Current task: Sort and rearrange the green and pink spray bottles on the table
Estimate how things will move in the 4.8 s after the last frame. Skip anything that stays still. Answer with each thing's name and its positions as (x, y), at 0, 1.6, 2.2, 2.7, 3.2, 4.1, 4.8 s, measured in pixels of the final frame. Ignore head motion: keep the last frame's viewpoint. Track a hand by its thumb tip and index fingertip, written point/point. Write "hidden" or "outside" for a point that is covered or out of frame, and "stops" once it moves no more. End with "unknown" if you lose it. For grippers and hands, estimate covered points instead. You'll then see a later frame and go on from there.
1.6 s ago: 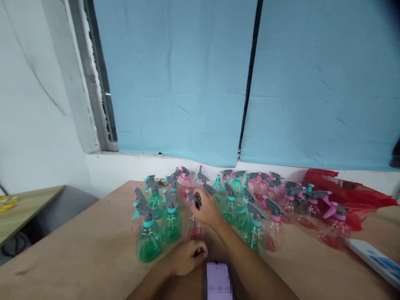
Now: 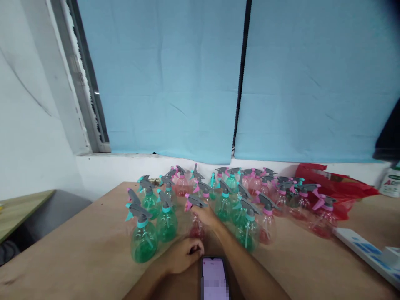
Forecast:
pink spray bottle: (197, 222) (208, 225) (189, 213) stops
green spray bottle: (166, 221) (166, 221) (166, 221) (166, 221) (166, 221) (174, 219) (212, 220)
right hand: (193, 209)/(187, 209) (204, 211)/(199, 209) (185, 202)/(182, 195) (188, 205)/(190, 196) (191, 207)/(192, 208) (175, 200)/(177, 203) (211, 203)/(208, 195)

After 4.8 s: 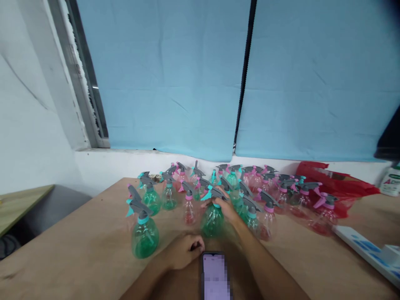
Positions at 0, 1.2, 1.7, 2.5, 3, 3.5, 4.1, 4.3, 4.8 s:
green spray bottle: (213, 217) (213, 225) (212, 225) (211, 223) (205, 211) (191, 217) (170, 212) stops
left hand: (203, 249)/(202, 254) (204, 248)/(203, 254) (204, 249)/(203, 254) (204, 248)/(203, 254) (195, 233)/(197, 236) (195, 245)/(198, 246) (194, 249)/(198, 252) stops
right hand: (212, 200)/(209, 191) (209, 208)/(201, 207) (209, 209)/(200, 206) (207, 210)/(200, 203) (203, 196)/(206, 193) (190, 190)/(190, 189) (165, 197)/(170, 199) (164, 198)/(171, 200) (166, 189)/(167, 190)

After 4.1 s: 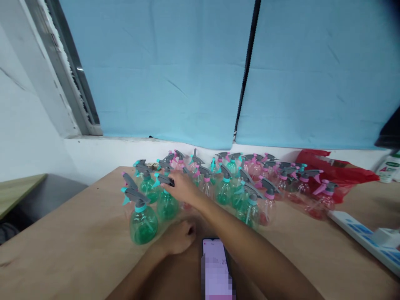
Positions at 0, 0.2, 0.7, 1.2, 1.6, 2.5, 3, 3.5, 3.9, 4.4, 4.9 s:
green spray bottle: (143, 221) (143, 221) (143, 221) (143, 222) (144, 220) (212, 204) (214, 204) (216, 205) (212, 206) stops
left hand: (192, 235)/(197, 238) (191, 235)/(194, 239) (192, 234)/(194, 238) (196, 233)/(202, 226) (196, 234)/(202, 227) (192, 234)/(192, 238) (194, 234)/(194, 239) (193, 234)/(197, 238) stops
right hand: (161, 186)/(167, 188) (161, 187)/(168, 189) (162, 178)/(163, 178) (142, 211)/(146, 204) (143, 203)/(149, 206) (204, 185)/(205, 184) (208, 196)/(202, 190) (211, 196)/(208, 196) (209, 198)/(203, 197) (209, 199)/(201, 195) (208, 196)/(199, 193)

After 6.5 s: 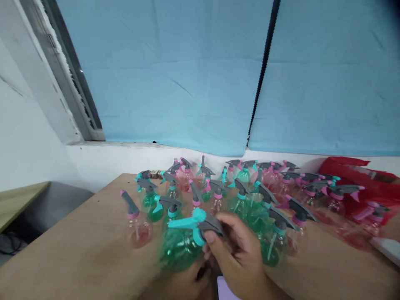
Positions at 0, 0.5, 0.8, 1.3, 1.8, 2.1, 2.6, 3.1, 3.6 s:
green spray bottle: (184, 244) (153, 252) stops
green spray bottle: (273, 242) (273, 242) (273, 242) (273, 242) (277, 244) (247, 235) (230, 239) (230, 246) (228, 245)
right hand: (207, 236)/(206, 225) (146, 238)/(148, 233) (145, 236)/(147, 233) (235, 212)/(226, 210) (275, 216)/(276, 218) (249, 216)/(258, 224) (224, 222)/(219, 210) (227, 236)/(216, 230) (225, 234)/(214, 230)

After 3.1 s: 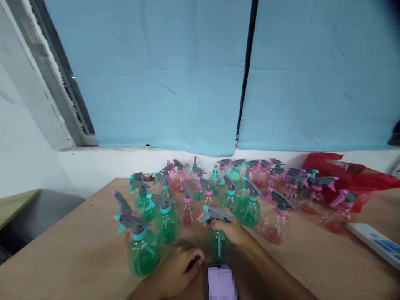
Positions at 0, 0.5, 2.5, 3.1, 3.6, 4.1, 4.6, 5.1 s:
green spray bottle: (217, 238) (216, 237) hidden (249, 230) (244, 237) (265, 245) (272, 248) (274, 250)
pink spray bottle: (276, 222) (276, 222) (276, 222) (276, 222) (276, 222) (276, 222) (279, 217) (280, 214)

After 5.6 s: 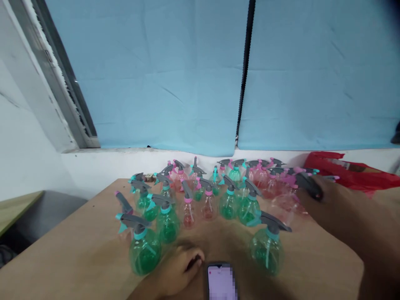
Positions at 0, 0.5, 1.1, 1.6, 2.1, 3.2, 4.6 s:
pink spray bottle: (289, 206) (218, 220) (216, 236) (220, 239) (222, 241) (221, 241) (352, 203)
right hand: (299, 193)/(303, 194) (238, 207)/(234, 199) (210, 215)/(208, 204) (213, 225)/(203, 221) (215, 225)/(209, 225) (213, 224)/(210, 228) (364, 170)/(362, 157)

